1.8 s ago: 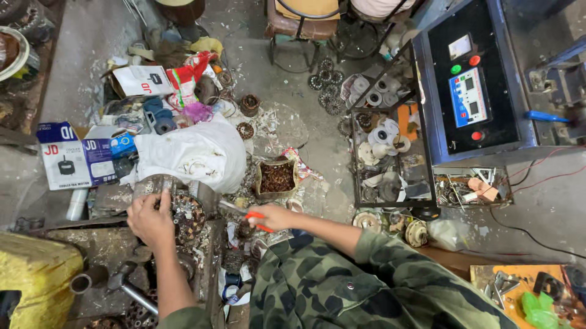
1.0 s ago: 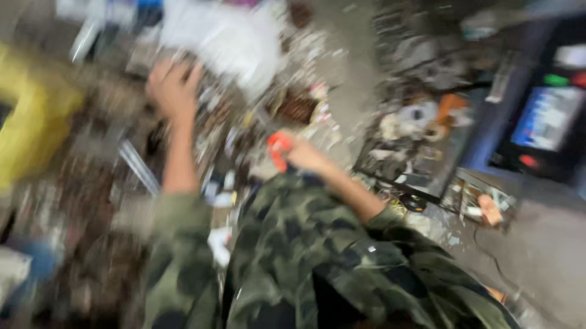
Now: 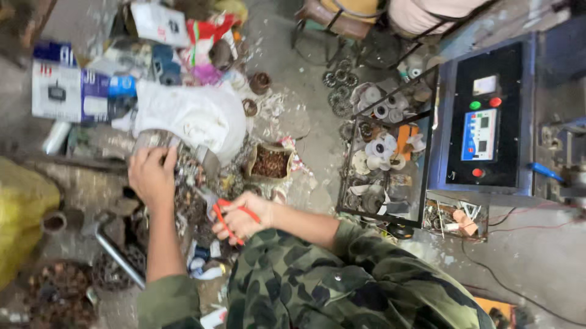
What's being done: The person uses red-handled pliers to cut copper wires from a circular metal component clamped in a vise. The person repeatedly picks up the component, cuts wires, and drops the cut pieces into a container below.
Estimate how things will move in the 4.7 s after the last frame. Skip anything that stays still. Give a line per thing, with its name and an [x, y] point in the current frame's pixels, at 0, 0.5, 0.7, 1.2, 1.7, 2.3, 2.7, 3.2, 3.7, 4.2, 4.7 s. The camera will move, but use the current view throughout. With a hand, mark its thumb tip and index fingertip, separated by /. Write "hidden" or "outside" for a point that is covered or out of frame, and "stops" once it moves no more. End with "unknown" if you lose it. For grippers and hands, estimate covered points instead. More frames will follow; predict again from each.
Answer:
red-handled long-nose pliers: [218, 205] [224, 197] [224, 195] [220, 190] [204, 185] [194, 210] [207, 211] [288, 201] [296, 190] [300, 192] [252, 218]
left hand: [174, 151]/[166, 153] [173, 161]/[164, 164] [173, 161]/[165, 165] [170, 159]/[161, 161] [151, 154]/[144, 159] [133, 185]/[124, 191] [139, 183]/[131, 192] [145, 183]/[138, 192] [145, 186]/[138, 194] [144, 186]/[139, 191] [151, 181]/[143, 188]
right hand: [225, 209]/[216, 218] [232, 207]/[229, 200] [238, 201]/[230, 196] [234, 191]/[228, 183] [219, 182]/[210, 174] [202, 212]/[195, 205] [217, 214]/[207, 207] [290, 205]/[288, 199] [295, 195]/[296, 195] [293, 204]/[296, 201] [251, 222]/[253, 221]

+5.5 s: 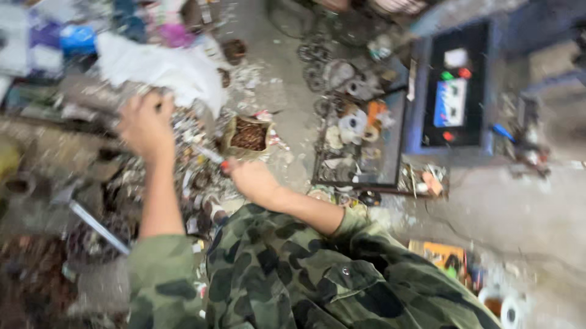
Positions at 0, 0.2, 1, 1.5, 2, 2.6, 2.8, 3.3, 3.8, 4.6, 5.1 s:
red-handled long-nose pliers: [223, 164] [225, 165] [224, 175] [221, 171] [216, 178] [211, 178] [213, 171] [213, 141] [229, 163] [227, 157] [217, 158]
left hand: [169, 101]/[158, 103] [172, 100]/[164, 105] [173, 109]/[164, 116] [170, 107]/[161, 111] [161, 121]/[154, 127] [153, 119]/[145, 130] [147, 119]/[142, 128] [148, 117]/[139, 122] [150, 119]/[143, 125] [156, 120]/[148, 127] [158, 119]/[151, 126]
right hand: [236, 175]/[236, 168] [242, 177]/[240, 166] [225, 184]/[229, 175] [226, 188]/[226, 177] [219, 190]/[219, 183] [210, 182]/[211, 177] [215, 179]/[219, 172] [218, 145]/[217, 137] [232, 169]/[230, 174] [235, 161]/[232, 166] [226, 163]/[222, 169]

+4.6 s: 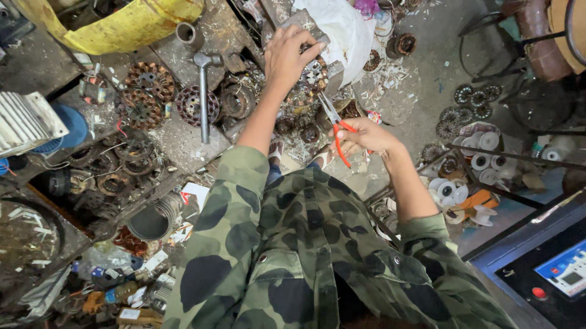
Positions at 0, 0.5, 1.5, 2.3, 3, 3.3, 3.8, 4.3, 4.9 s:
red-handled long-nose pliers: [337, 123] [331, 117] [336, 120] [335, 129] [335, 113] [335, 143] [371, 180] [373, 171] [347, 158]
left hand: [322, 47]/[311, 47] [324, 48]/[313, 48] [320, 52]/[310, 51] [325, 65]/[312, 63] [329, 58]/[316, 56] [329, 60]/[314, 59] [314, 63]/[304, 64] [305, 62]/[295, 61] [334, 66]/[319, 65]
right hand: [340, 133]/[333, 134] [333, 127]/[325, 128] [339, 125]/[342, 110] [339, 132]/[343, 119] [338, 118]/[341, 106] [336, 148]/[338, 136] [370, 184]/[373, 180] [370, 175]/[372, 172] [346, 165]/[349, 163]

